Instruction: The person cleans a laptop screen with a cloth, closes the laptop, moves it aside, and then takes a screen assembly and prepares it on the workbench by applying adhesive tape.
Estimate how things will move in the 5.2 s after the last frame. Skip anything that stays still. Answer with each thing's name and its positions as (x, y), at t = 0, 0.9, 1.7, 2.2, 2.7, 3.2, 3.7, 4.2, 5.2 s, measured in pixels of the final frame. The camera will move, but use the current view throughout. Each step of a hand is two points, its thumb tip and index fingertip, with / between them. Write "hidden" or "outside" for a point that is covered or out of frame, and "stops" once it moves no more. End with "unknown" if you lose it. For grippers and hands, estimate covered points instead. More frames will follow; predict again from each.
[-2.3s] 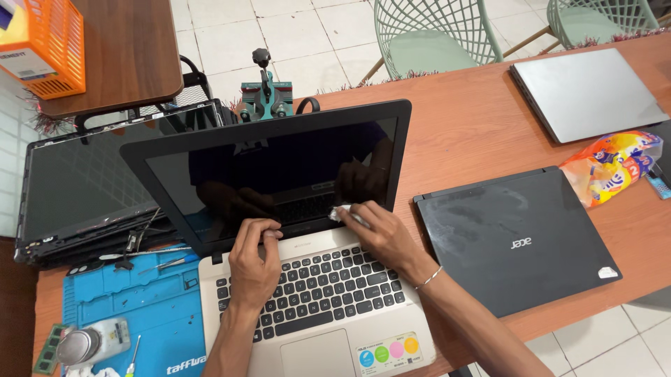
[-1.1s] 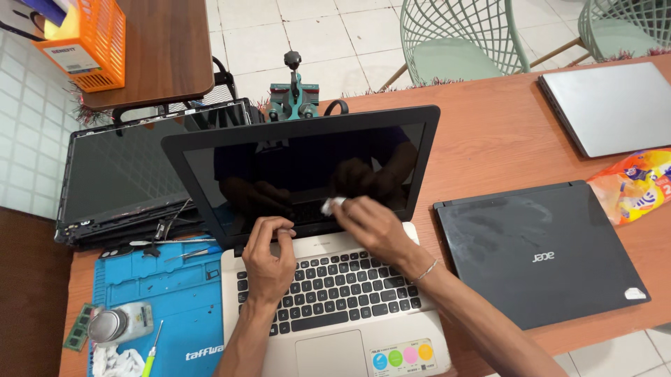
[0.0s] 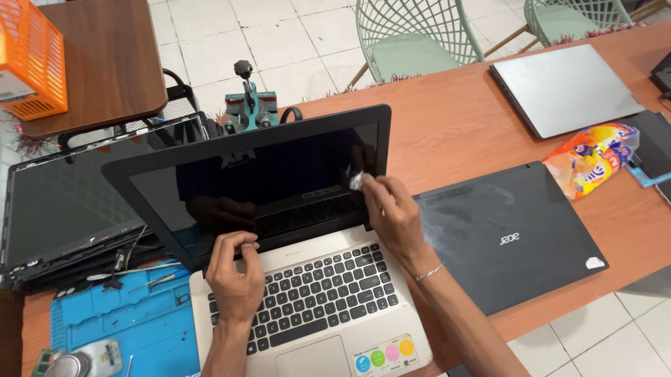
small white cleaning wad: (358, 181) (343, 210) (335, 215) (342, 198) (331, 216) (317, 189) (291, 201) (280, 195) (335, 146)
right hand: (365, 186)/(366, 175) (349, 218)/(346, 205) (350, 219)/(335, 206) (354, 208)/(343, 198) (349, 220)/(333, 208) (338, 194)/(320, 181) (305, 208)/(291, 195) (298, 201)/(281, 186) (343, 152)/(338, 139)

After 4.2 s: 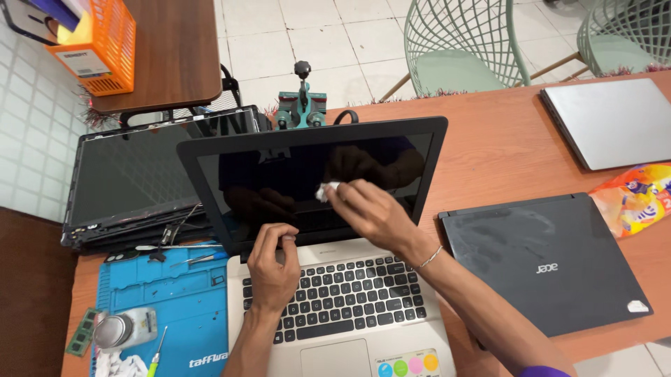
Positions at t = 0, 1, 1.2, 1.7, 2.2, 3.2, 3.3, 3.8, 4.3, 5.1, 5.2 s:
small white cleaning wad: (326, 192) (386, 149) (360, 155) (391, 142) (409, 175) (362, 218) (366, 213) (407, 159) (390, 181) (393, 173) (388, 181)
right hand: (342, 199)/(329, 183) (393, 156)/(391, 142) (370, 163)/(368, 150) (398, 150)/(397, 135) (415, 181)/(417, 172) (379, 226)/(367, 213) (381, 222)/(370, 209) (414, 168)/(416, 155) (401, 190)/(395, 175) (398, 180)/(396, 170) (394, 186)/(393, 175)

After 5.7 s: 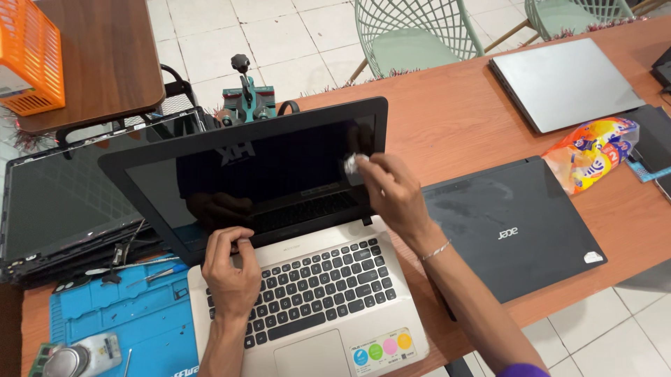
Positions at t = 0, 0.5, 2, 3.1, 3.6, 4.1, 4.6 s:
small white cleaning wad: (353, 163) (352, 203) (152, 353) (131, 349) stops
ASUS laptop with dark lid: (285, 241) (285, 241) (302, 247) (294, 247) (294, 264) (304, 294) (309, 304)
left hand: (242, 237)/(249, 235) (243, 237)/(251, 234) (139, 372)/(115, 368) (159, 236)/(166, 213) (120, 253)/(150, 238) (132, 268)/(166, 258) (157, 305)/(157, 288)
right hand: (362, 169)/(359, 158) (362, 210)/(359, 202) (332, 247)/(328, 228) (422, 167)/(387, 160) (427, 173)/(395, 169) (420, 181)/(407, 194) (413, 218)/(402, 209)

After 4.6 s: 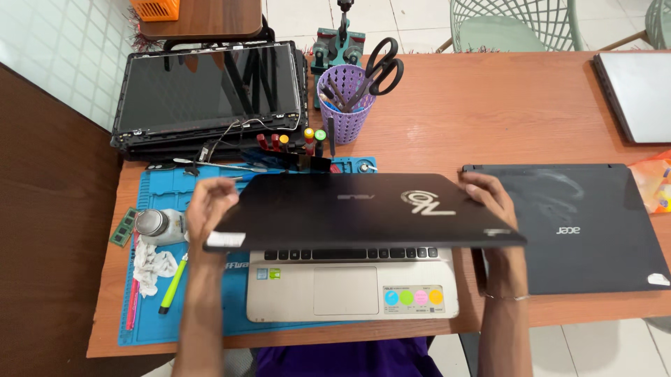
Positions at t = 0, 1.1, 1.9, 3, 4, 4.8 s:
ASUS laptop with dark lid: (354, 236) (349, 249) (351, 250) (371, 250) (537, 211) (565, 220)
left hand: (232, 196)/(232, 184) (250, 258)/(237, 263) (265, 250)/(243, 252) (272, 260)/(256, 258) (431, 221)/(417, 223) (488, 217)/(471, 231)
right hand: (471, 185)/(461, 175) (443, 242)/(456, 235) (439, 240)/(442, 232) (470, 231)/(473, 220) (652, 191)/(640, 192) (648, 205)/(645, 205)

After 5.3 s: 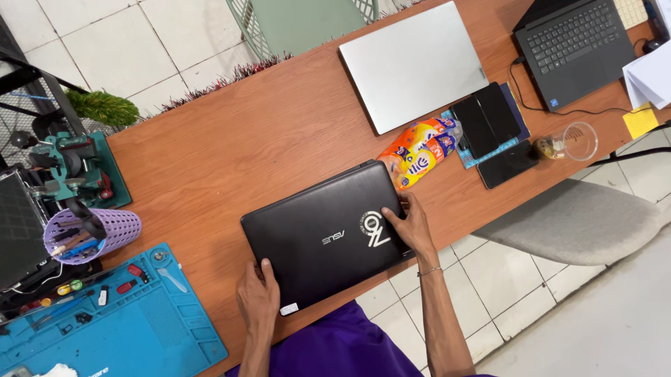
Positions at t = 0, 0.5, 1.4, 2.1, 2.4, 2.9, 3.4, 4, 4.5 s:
ASUS laptop with dark lid: (328, 238) (332, 236) (342, 239) (338, 242) (331, 242) (328, 243) (333, 246) stops
left hand: (266, 261)/(264, 277) (266, 253)/(262, 254) (399, 149)/(392, 150) (254, 262)/(245, 254) (261, 269)/(260, 262) (256, 277)/(258, 268) (264, 279)/(264, 267) (260, 285)/(253, 269) (208, 258)/(197, 230)
right hand: (384, 208)/(396, 195) (388, 206)/(395, 199) (431, 184)/(425, 176) (408, 217)/(403, 206) (402, 215)/(396, 203) (396, 215)/(391, 204) (395, 218)/(391, 207) (379, 229)/(401, 203) (287, 255)/(296, 222)

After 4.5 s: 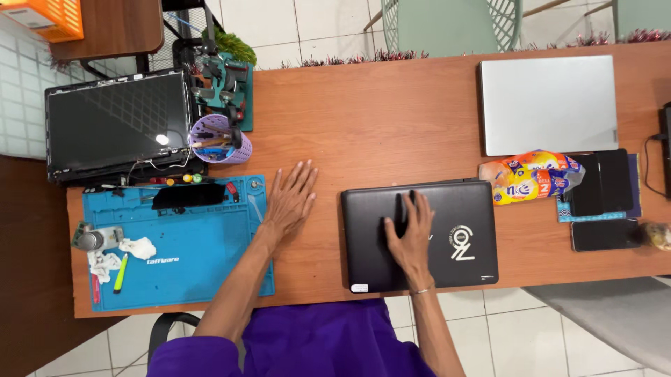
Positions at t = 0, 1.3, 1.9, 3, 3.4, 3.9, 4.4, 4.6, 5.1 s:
black smartphone: (189, 196) (196, 189) (202, 183) (175, 173) hidden hidden hidden hidden hidden
laptop screen assembly: (120, 121) (120, 121) (120, 121) (133, 116) (137, 115) (141, 119) (102, 97) (79, 93) (33, 142)
left hand: (315, 199)/(315, 171) (147, 205)/(143, 191) (154, 190)/(154, 184) (74, 142)/(63, 130) (74, 135)/(67, 129) (59, 128)/(62, 129) (13, 117)/(18, 114) outside outside
right hand: (388, 221)/(408, 194) (220, 198)/(216, 182) (222, 183)/(227, 183) (180, 115)/(195, 99) (191, 114)/(206, 100) (203, 113)/(220, 105) (175, 92)/(186, 81) (158, 88)/(164, 72) (153, 149)/(158, 122)

